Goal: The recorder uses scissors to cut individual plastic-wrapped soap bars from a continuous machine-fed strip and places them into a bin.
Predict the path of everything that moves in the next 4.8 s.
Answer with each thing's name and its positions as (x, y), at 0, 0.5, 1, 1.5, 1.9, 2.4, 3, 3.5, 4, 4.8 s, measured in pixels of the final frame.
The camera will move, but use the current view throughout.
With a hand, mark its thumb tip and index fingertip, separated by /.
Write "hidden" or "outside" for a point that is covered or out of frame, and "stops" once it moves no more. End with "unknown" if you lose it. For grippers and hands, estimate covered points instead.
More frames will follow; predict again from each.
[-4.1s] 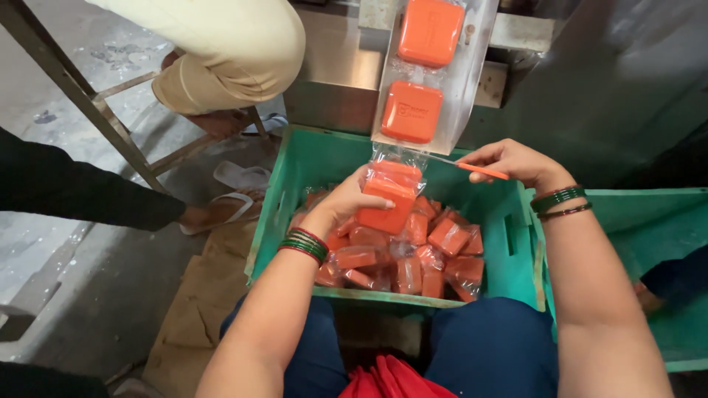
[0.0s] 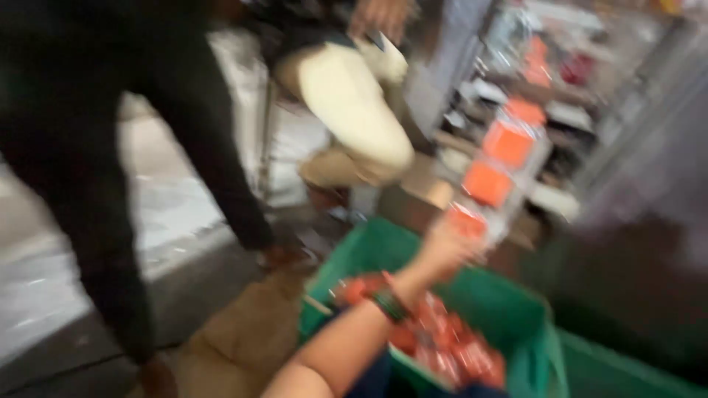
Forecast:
orange-handled scissors: hidden (605, 357) (503, 329) (479, 323) (464, 322) (483, 328) (529, 308) (497, 290) (478, 290) (492, 298)
wrapped orange soap bar: (466, 224) (443, 298) (439, 317) (429, 316) (420, 321) (399, 325) hidden hidden hidden hidden
wrapped orange soap bar: (487, 182) (487, 182) (487, 182) (487, 182) (487, 182) (487, 182) (458, 261) (454, 261) (448, 266) hidden
left hand: (478, 256)/(485, 252) (449, 294)/(437, 266) (433, 314)/(440, 302) (426, 312)/(432, 305) (421, 317)/(424, 310) (409, 314)/(410, 301) (453, 284)/(456, 269) (449, 285)/(455, 271) (443, 293)/(449, 281) (426, 283)/(410, 258)

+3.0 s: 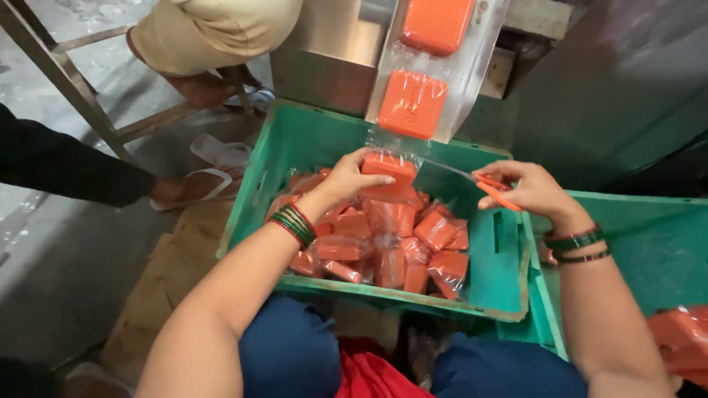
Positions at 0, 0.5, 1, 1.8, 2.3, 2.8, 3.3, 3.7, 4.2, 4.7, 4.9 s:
orange-handled scissors: (482, 184) (443, 170) (420, 175) (436, 172) (424, 156) (445, 174) (478, 203) (445, 189) (439, 188) (421, 187) (413, 191)
wrapped orange soap bar: (388, 175) (383, 180) (375, 191) hidden hidden hidden hidden hidden hidden hidden hidden
wrapped orange soap bar: (413, 104) (413, 104) (413, 104) (413, 104) (369, 184) (383, 213) hidden hidden hidden hidden hidden
wrapped orange soap bar: (437, 22) (437, 22) (437, 22) (437, 22) (437, 22) (437, 22) (390, 209) (392, 207) (376, 206) (368, 212) (363, 220)
left hand: (389, 179)/(390, 154) (384, 184)/(388, 158) (379, 193)/(384, 172) (355, 185)/(330, 148) (365, 177)/(351, 155) (388, 185)/(372, 161) (372, 195)/(373, 173) (373, 200)/(375, 177) (370, 205)/(375, 179) (368, 212)/(372, 189) (366, 217)/(370, 197)
right hand: (481, 207)/(478, 178) (446, 190)/(440, 168) (419, 190)/(415, 175) (456, 185)/(447, 172) (462, 162)/(450, 154) unknown

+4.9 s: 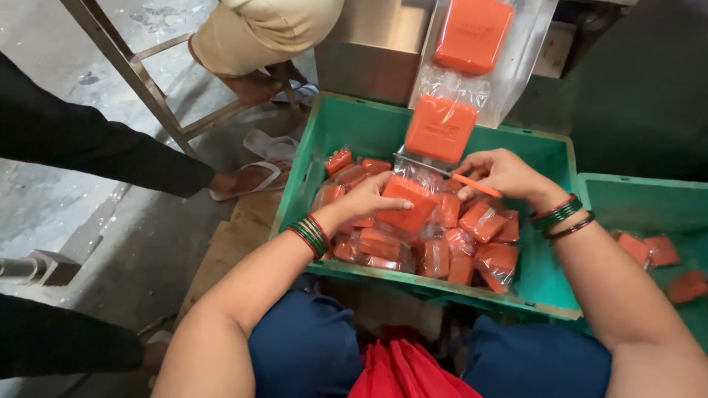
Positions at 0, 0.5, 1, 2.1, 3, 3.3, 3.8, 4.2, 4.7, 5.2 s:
orange-handled scissors: (457, 177) (482, 200) (549, 172) (465, 152) (524, 170) (535, 181) (539, 179) (541, 177) (529, 167) (501, 165)
wrapped orange soap bar: (407, 203) (379, 216) (379, 216) hidden hidden hidden hidden hidden hidden hidden
wrapped orange soap bar: (440, 128) (440, 128) (434, 144) (433, 164) hidden hidden hidden hidden hidden hidden
wrapped orange soap bar: (472, 35) (472, 35) (472, 35) (472, 35) (458, 110) (453, 140) (443, 183) (440, 177) (484, 160) (475, 166)
left hand: (407, 204)/(411, 184) (385, 207)/(376, 172) (427, 155)/(418, 127) (413, 176)/(416, 153) (414, 147)/(406, 119) (414, 159)/(419, 128) (429, 162)/(424, 159) (423, 170)/(422, 156) (428, 179)/(428, 160) (428, 188)/(430, 164)
right hand: (463, 196)/(455, 179) (491, 221)/(478, 197) (549, 197)/(543, 170) (468, 171)/(464, 153) (529, 198)/(518, 175) (533, 200)/(525, 177) (462, 113)/(454, 91) (530, 183)/(525, 160) (532, 188)/(521, 167) (506, 186)/(496, 166)

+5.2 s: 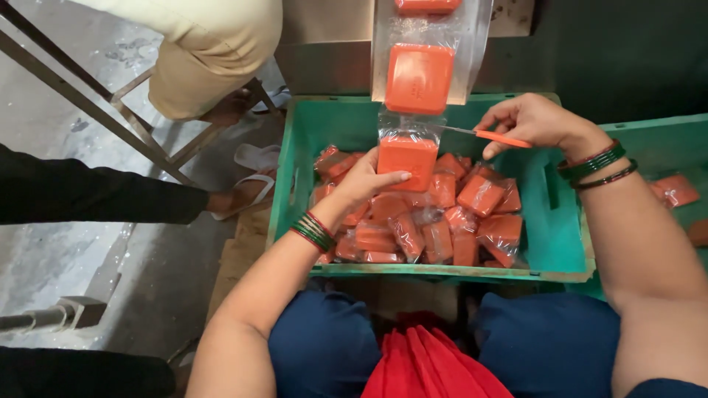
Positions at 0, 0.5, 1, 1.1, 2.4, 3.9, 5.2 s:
orange-handled scissors: (482, 134) (461, 145) (467, 163) (484, 161) (475, 119) (509, 142) (523, 129)
wrapped orange soap bar: (406, 163) (406, 171) (369, 210) (360, 207) hidden hidden hidden
wrapped orange soap bar: (418, 78) (418, 78) (418, 78) (418, 78) (393, 145) hidden hidden
wrapped orange soap bar: (427, 6) (427, 6) (427, 6) (427, 6) (427, 6) (401, 104) (400, 136)
left hand: (406, 174)/(406, 147) (405, 183)/(408, 152) (369, 213)/(371, 197) (361, 211)/(355, 189) (390, 163)/(391, 142) (396, 128)/(390, 106) (398, 144)/(395, 126)
right hand: (490, 157)/(478, 136) (464, 165)/(457, 145) (475, 187)/(470, 166) (488, 183)/(479, 163) (482, 142)/(469, 123) (517, 169)/(498, 147) (527, 153)/(515, 128)

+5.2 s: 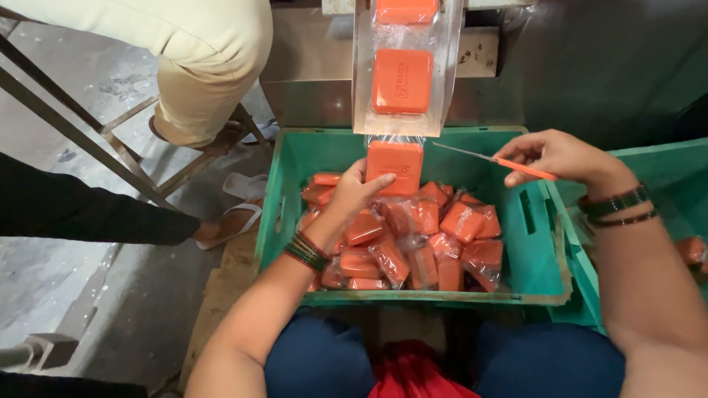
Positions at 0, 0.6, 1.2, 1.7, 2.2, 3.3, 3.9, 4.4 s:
orange-handled scissors: (504, 163) (464, 151) (447, 162) (427, 170) (469, 183) (464, 162) (437, 176) (492, 180)
wrapped orange soap bar: (394, 168) (392, 182) (386, 195) (390, 207) (361, 218) hidden hidden hidden
wrapped orange soap bar: (402, 81) (402, 81) (402, 81) (402, 81) (402, 81) (401, 190) (392, 217) (362, 252)
left hand: (390, 175)/(387, 158) (387, 190)/(385, 170) (383, 207)/(382, 183) (383, 220)/(386, 193) (377, 192)/(356, 158) (393, 199)/(395, 176) (388, 226)/(393, 207) (379, 175)/(359, 147)
right hand: (509, 184)/(497, 161) (468, 169)/(454, 153) (454, 181)/(444, 166) (435, 186)/(426, 172) (483, 205)/(464, 189) (474, 183)/(459, 164) (444, 196)/(436, 182) (511, 206)/(483, 188)

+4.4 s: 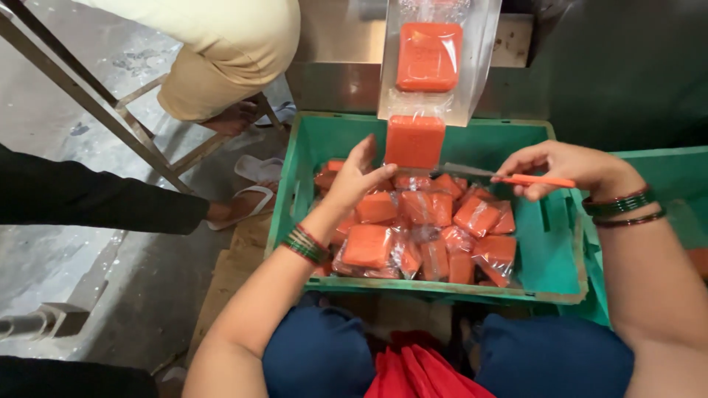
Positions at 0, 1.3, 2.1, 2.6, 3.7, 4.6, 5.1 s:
orange-handled scissors: (509, 178) (473, 164) (463, 187) (551, 181) (441, 165) (530, 163) (492, 157)
wrapped orange soap bar: (414, 142) (419, 182) (359, 229) hidden hidden hidden hidden
wrapped orange soap bar: hidden (440, 47) (440, 47) (440, 47) (440, 47) (426, 133) (441, 162)
empty clear plastic wrapper: hidden hidden hidden (417, 152) (402, 182) hidden hidden
left hand: (391, 167)/(371, 137) (396, 187)/(400, 173) (365, 219)/(361, 192) (389, 169)/(413, 132) (407, 193)/(414, 181) (413, 155)/(400, 123) (406, 179)/(406, 154)
right hand: (527, 206)/(499, 186) (482, 189)/(467, 164) (462, 203)/(461, 186) (552, 211)/(553, 180) (444, 181)/(433, 165) (535, 190)/(523, 161) (501, 179)/(489, 155)

